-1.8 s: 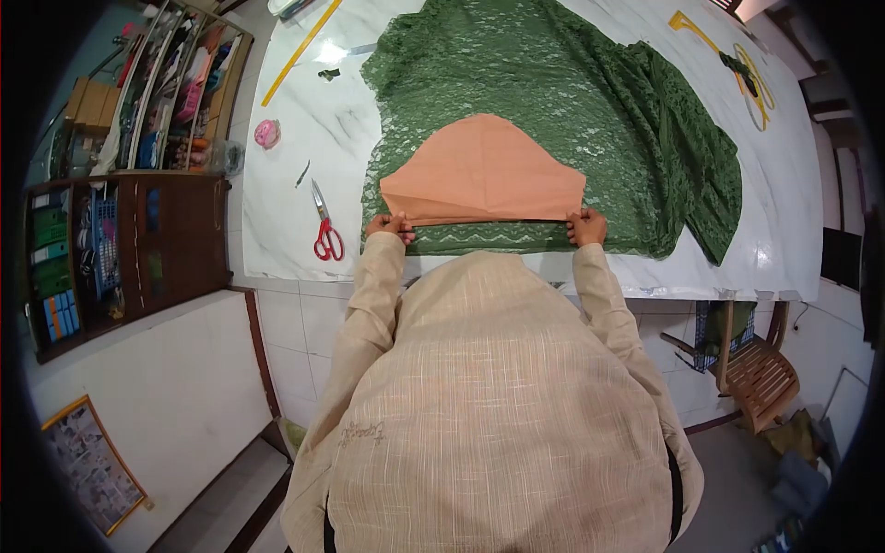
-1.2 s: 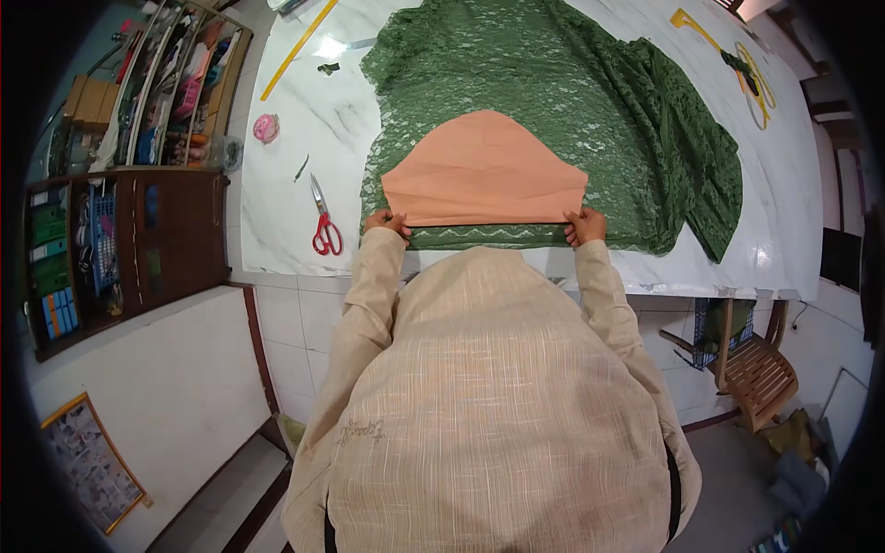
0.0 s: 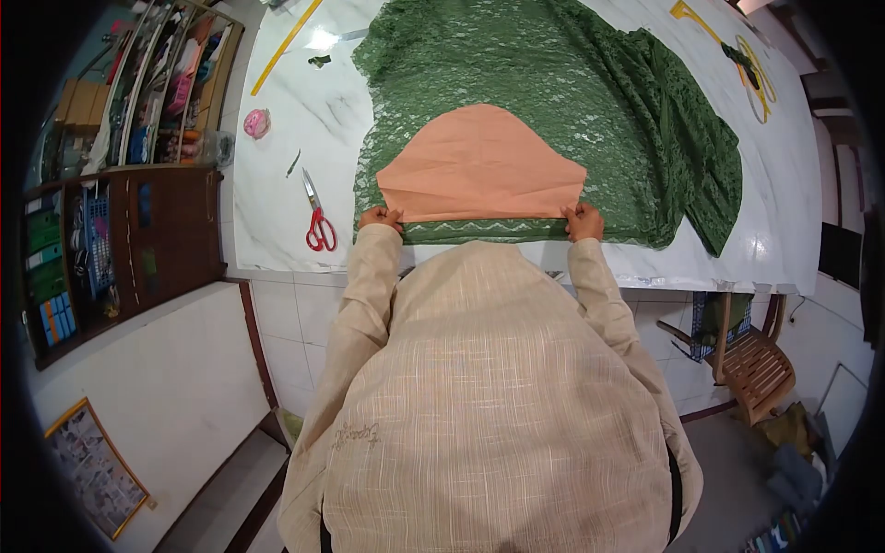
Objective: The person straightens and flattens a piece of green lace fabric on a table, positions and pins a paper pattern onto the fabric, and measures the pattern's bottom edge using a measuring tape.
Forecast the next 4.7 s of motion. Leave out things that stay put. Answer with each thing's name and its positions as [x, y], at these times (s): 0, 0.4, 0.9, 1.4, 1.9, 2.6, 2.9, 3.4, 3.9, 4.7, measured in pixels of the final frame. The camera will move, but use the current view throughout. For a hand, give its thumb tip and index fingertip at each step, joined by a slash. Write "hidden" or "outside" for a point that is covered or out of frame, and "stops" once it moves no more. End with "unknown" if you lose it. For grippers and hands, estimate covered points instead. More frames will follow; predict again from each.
left hand: [399, 212]/[389, 219] [400, 212]/[392, 219] [401, 213]/[392, 221] [399, 215]/[390, 221] [402, 215]/[392, 222] [399, 216]/[389, 222] [402, 206]/[392, 205] [476, 189]/[472, 160] [478, 191]/[473, 160] unknown
right hand: [564, 209]/[571, 220] [565, 210]/[572, 220] [565, 214]/[570, 221] [564, 215]/[570, 223] [569, 216]/[575, 219] [474, 214]/[471, 182] [477, 214]/[479, 181] [478, 214]/[481, 180] [525, 200]/[531, 170] [509, 203]/[517, 172]

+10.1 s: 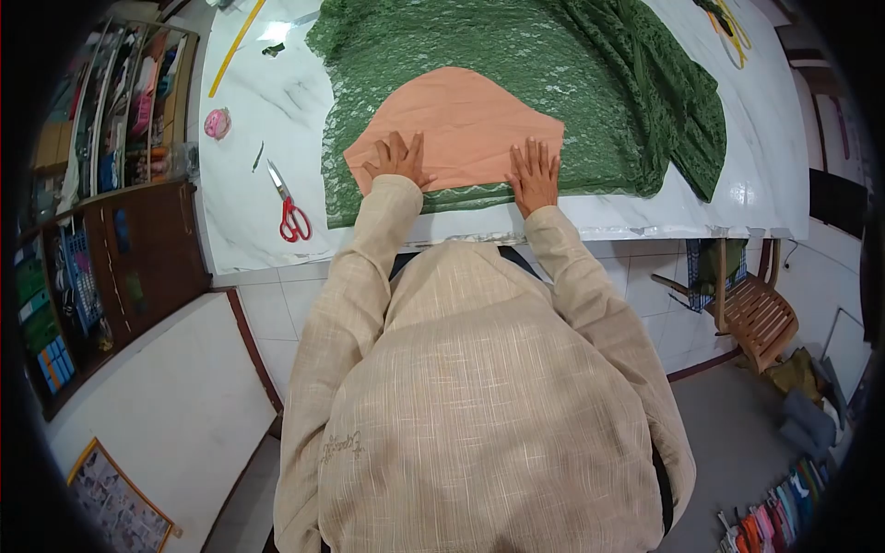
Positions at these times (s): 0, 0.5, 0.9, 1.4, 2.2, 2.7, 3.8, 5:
pink round pincushion: [217, 123] [217, 123] [217, 123] [217, 123] [217, 123] [217, 123] [212, 130] [582, 84]
left hand: [433, 172]/[419, 135] [433, 169]/[442, 130] [433, 164]/[448, 139] [446, 166]/[451, 141] [458, 179]/[453, 140] [436, 161]/[444, 142] [209, 122]/[193, 118] [451, 177]/[453, 133]

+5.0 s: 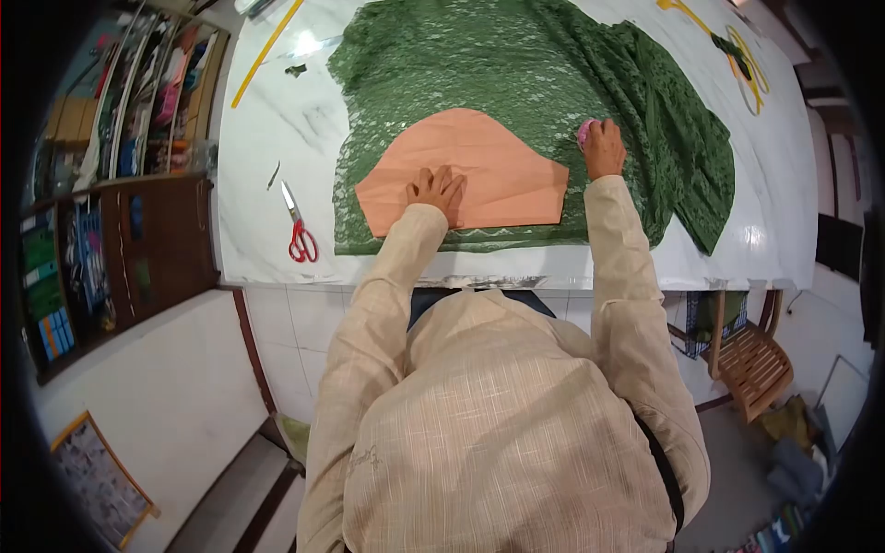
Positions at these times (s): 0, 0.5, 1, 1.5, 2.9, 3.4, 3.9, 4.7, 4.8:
left hand: [455, 218]/[460, 174] [455, 217]/[460, 177] [455, 220]/[458, 178] [456, 212]/[458, 176] [476, 208]/[464, 174] [533, 254]/[542, 217] [534, 257]/[539, 217] [533, 252]/[532, 209] [532, 252]/[533, 210]
right hand: [591, 134]/[593, 128] [530, 169]/[529, 167] [481, 218]/[483, 216] [480, 217]/[478, 216] [601, 133]/[602, 130] [601, 138]/[604, 136] [559, 213]/[557, 208] [550, 213]/[545, 211] [549, 213]/[545, 209]

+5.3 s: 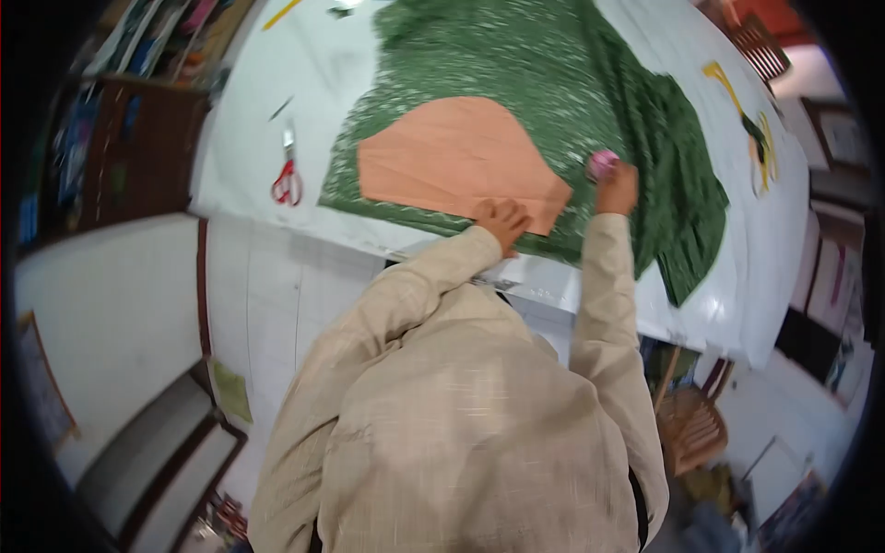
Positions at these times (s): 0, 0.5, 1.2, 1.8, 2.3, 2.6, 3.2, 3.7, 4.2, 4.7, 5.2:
left hand: [513, 254]/[528, 218] [437, 228]/[418, 195] [411, 225]/[391, 193] [402, 212]/[383, 186] [399, 215]/[383, 185] [396, 214]/[383, 184] [416, 188]/[403, 156] [466, 173]/[459, 139] [486, 156]/[488, 121] [490, 149]/[488, 113] [490, 144]/[486, 106]
right hand: [609, 170]/[610, 162] [606, 153]/[607, 149] [447, 180]/[443, 174] [397, 183]/[397, 179] [397, 183]/[396, 178] [392, 184]/[388, 176] [551, 168]/[550, 157] [610, 160]/[613, 157] [607, 163]/[610, 159] [613, 149]/[615, 147] [505, 114]/[503, 109]

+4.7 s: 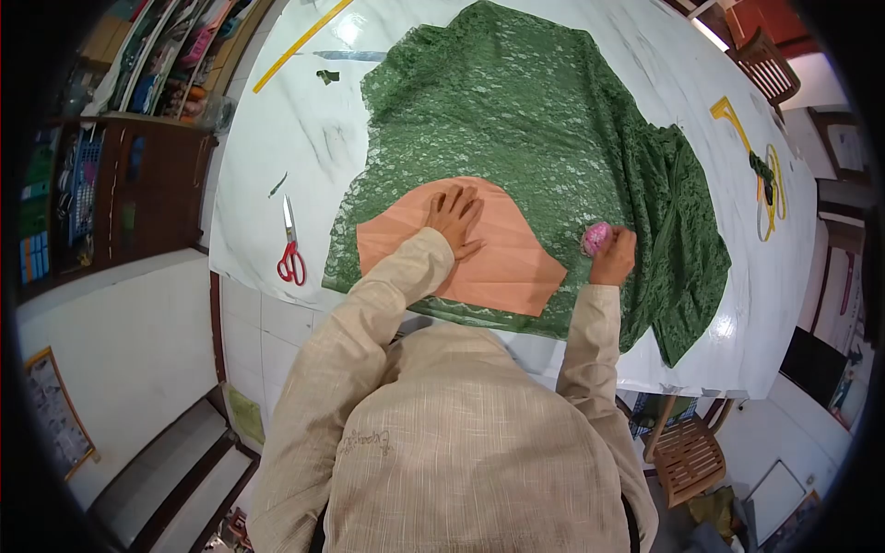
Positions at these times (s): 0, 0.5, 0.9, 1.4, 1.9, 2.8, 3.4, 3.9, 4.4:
pink round pincushion: [599, 239] [599, 239] [599, 239] [599, 239] [612, 231] [621, 224] stops
red-handled scissors: [290, 245] [290, 245] [290, 245] [290, 245] [290, 245] [342, 303] [461, 367] [523, 379] [523, 374]
left hand: [483, 240]/[480, 202] [483, 233]/[479, 192] [482, 231]/[473, 189] [481, 230]/[475, 187] [343, 230]/[331, 212] [329, 317]/[341, 307] [464, 388]/[470, 385] [510, 389]/[517, 377] outside
right hand: [608, 235]/[610, 233] [499, 198]/[496, 193] [495, 197]/[492, 191] [510, 199]/[508, 185] [603, 233]/[622, 215] [354, 359]/[349, 358] [441, 423]/[436, 412] [527, 406]/[513, 406] [525, 396]/[513, 397]

